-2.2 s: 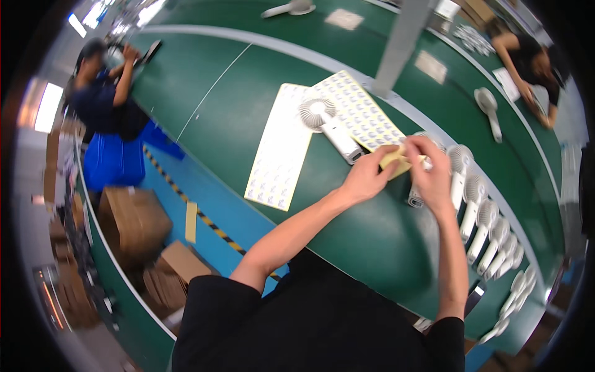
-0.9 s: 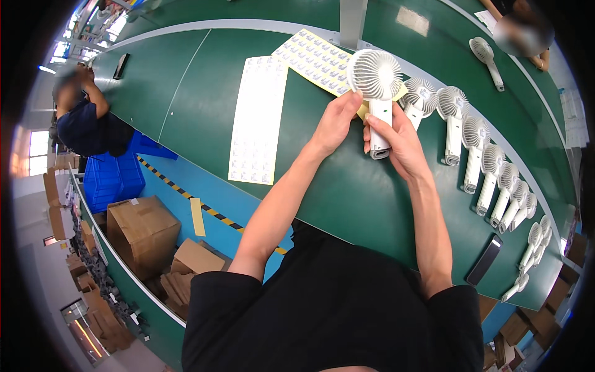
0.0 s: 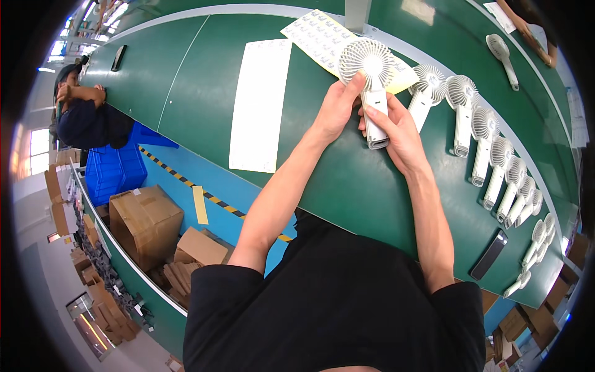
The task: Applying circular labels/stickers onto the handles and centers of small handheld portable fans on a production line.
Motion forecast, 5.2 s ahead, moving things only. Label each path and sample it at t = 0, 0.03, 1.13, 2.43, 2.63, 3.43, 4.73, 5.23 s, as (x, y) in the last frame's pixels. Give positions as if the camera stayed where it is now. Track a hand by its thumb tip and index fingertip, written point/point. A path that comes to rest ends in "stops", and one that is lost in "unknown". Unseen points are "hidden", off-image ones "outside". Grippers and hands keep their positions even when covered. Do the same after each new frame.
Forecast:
yellow-backed sticker sheet: (330, 46) (330, 47) (331, 44) (301, 45) (303, 45) (307, 47) (283, 48) (285, 47)
white handheld fan: (371, 88) (371, 88) (364, 119) (363, 115) (364, 116) (366, 116) outside outside
left hand: (356, 71)/(375, 88) (356, 71)/(374, 87) (347, 79)/(347, 61) (349, 76)/(331, 46) (351, 79)/(333, 49) (351, 79)/(334, 49) (326, 60)/(323, 50) (331, 63)/(327, 53)
right hand: (368, 106)/(364, 95) (368, 107)/(364, 94) (370, 81)/(371, 61) (367, 87)/(370, 83) (365, 87)/(369, 84) (364, 87)/(368, 84) outside unknown

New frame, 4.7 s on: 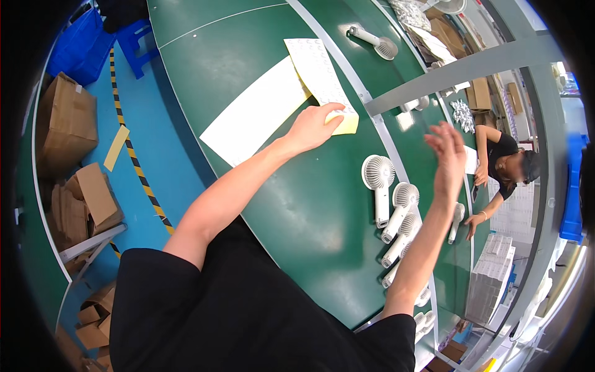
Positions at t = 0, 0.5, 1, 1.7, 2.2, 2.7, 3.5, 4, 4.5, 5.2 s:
yellow-backed sticker sheet: (321, 84) (322, 84) (327, 85) (327, 81) (331, 69) (332, 69) (341, 80) (347, 100) (363, 130) (369, 132)
white handheld fan: (375, 43) (375, 43) (375, 43) (375, 43) (375, 43) (383, 59) (364, 170) (365, 168) (339, 163) (344, 160)
left hand: (342, 118)/(343, 109) (342, 122)/(343, 113) (336, 126)/(337, 114) (337, 126)/(339, 114) (347, 108)/(346, 100) (345, 105)/(345, 101) (342, 102)/(341, 99) (335, 125)/(340, 121) (340, 182)/(344, 155) (341, 174)/(344, 153)
right hand: (448, 129)/(443, 123) (495, 247)/(546, 194) (538, 287)/(563, 278) (541, 220)/(570, 238) (370, 32)/(372, 45) (373, 53)/(385, 67) (359, 182)/(351, 173) (360, 182)/(353, 172) (339, 187)/(330, 177) (333, 181)/(329, 170)

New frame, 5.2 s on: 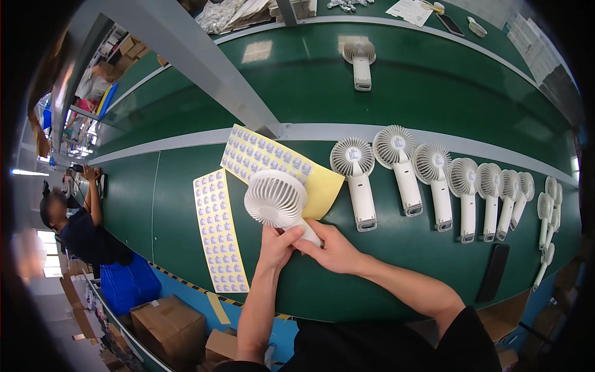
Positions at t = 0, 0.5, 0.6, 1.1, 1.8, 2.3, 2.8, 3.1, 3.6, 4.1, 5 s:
yellow-backed sticker sheet: (279, 163) (279, 162) (277, 166) (249, 169) (230, 181) (236, 171) (237, 171) (232, 176) (243, 176) stops
white handheld fan: (286, 213) (290, 212) (287, 211) (286, 206) (300, 205) (303, 207) (300, 212) (305, 228) (294, 251) (297, 248) (301, 246)
left hand: (297, 225)/(287, 201) (302, 223)/(294, 200) (297, 223)/(293, 200) (258, 206)/(277, 192) (248, 193)/(240, 179) (255, 194)/(256, 185) (255, 195)/(255, 184) (244, 198)/(240, 182) (267, 206)/(264, 188) (286, 210)/(267, 181) (285, 209)/(269, 183)
right hand: (294, 241)/(291, 229) (297, 241)/(297, 226) (296, 242)/(297, 227) (297, 244)/(291, 233) (306, 226)/(298, 214) (308, 226)/(298, 216) (302, 234)/(298, 222) (304, 242)/(310, 236) (280, 208)/(272, 194) (290, 225)/(293, 217) (294, 224)/(297, 218)

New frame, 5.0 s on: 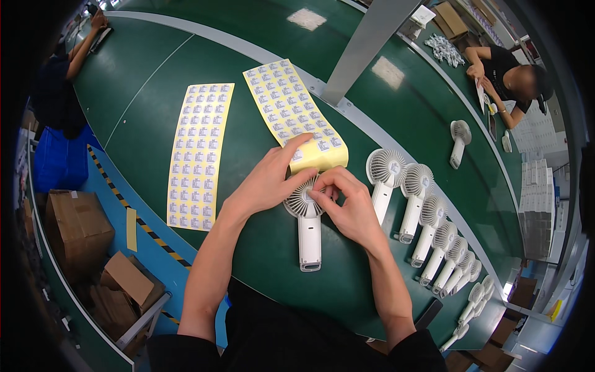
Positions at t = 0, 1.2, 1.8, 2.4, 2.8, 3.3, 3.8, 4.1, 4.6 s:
yellow-backed sticker sheet: (295, 113) (293, 109) (286, 112) (310, 130) (306, 128) (304, 126) (306, 126) (294, 119) (280, 105)
white handheld fan: (308, 219) (323, 208) (399, 75) stops
white handheld fan: (484, 291) (484, 291) (484, 291) (484, 291) (484, 291) (483, 292) (493, 284) (444, 251) (334, 209)
white handheld fan: (473, 301) (473, 301) (473, 301) (473, 301) (473, 301) (481, 284) (487, 294) (421, 272) (265, 260)
left hand: (314, 174)/(310, 139) (304, 154)/(305, 135) (298, 147)/(299, 133) (307, 167)/(308, 144) (303, 159)/(302, 139) (303, 160)/(302, 140) (318, 172)/(315, 147) (313, 160)/(308, 139) (289, 137)/(290, 125)
right hand: (314, 193)/(320, 189) (321, 231)/(341, 217) (402, 97)/(394, 94) (469, 258)/(471, 254) (466, 301)/(473, 308) (472, 284)/(474, 292) (482, 285)/(474, 289) (406, 281)/(425, 267) (334, 222)/(348, 198)

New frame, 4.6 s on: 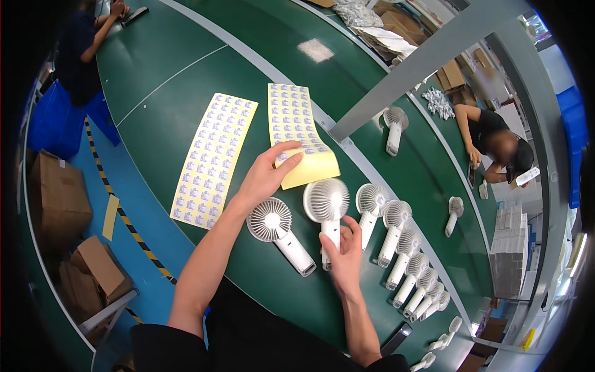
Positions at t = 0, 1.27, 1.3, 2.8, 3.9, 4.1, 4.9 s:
yellow-backed sticker sheet: (297, 131) (302, 127) (303, 128) (316, 122) (278, 120) stops
white handheld fan: (329, 219) (310, 179) (309, 179) (317, 170) (319, 176) (315, 175) (321, 175)
left hand: (301, 158)/(301, 149) (316, 181)/(319, 179) (317, 186)/(319, 183) (318, 183)/(316, 180) (293, 152)/(298, 143) (291, 152)/(297, 141) (287, 146)/(284, 135)
right hand: (324, 235)/(337, 218) (307, 196)/(306, 185) (305, 198)/(304, 187) (304, 194)/(304, 186) (307, 191)/(309, 185) (301, 193)/(306, 187) (318, 186)/(309, 184)

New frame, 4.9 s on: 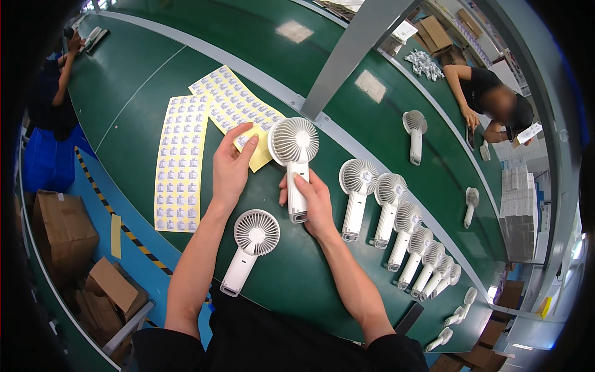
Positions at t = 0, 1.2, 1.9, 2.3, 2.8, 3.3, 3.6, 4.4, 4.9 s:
yellow-backed sticker sheet: (238, 110) (256, 116) (252, 117) (252, 116) (253, 115) (248, 114) (250, 117) (248, 117) (246, 113)
white handheld fan: (296, 165) (284, 200) (285, 197) (284, 195) (283, 194) (296, 194) (348, 141) (363, 89) (363, 89)
white handheld fan: (248, 251) (248, 251) (248, 251) (248, 251) (248, 251) (248, 251) (248, 251) (251, 235) (291, 207)
left hand: (255, 139)/(251, 126) (279, 163)/(274, 136) (280, 163)/(269, 137) unknown
right hand: (295, 177)/(287, 175) (290, 161)/(294, 155) (291, 174)/(295, 171) (290, 175)/(295, 170) (292, 168)/(299, 159) (295, 213)/(314, 205) (371, 157)/(369, 149) (245, 262)/(243, 244) (292, 231)/(304, 218)

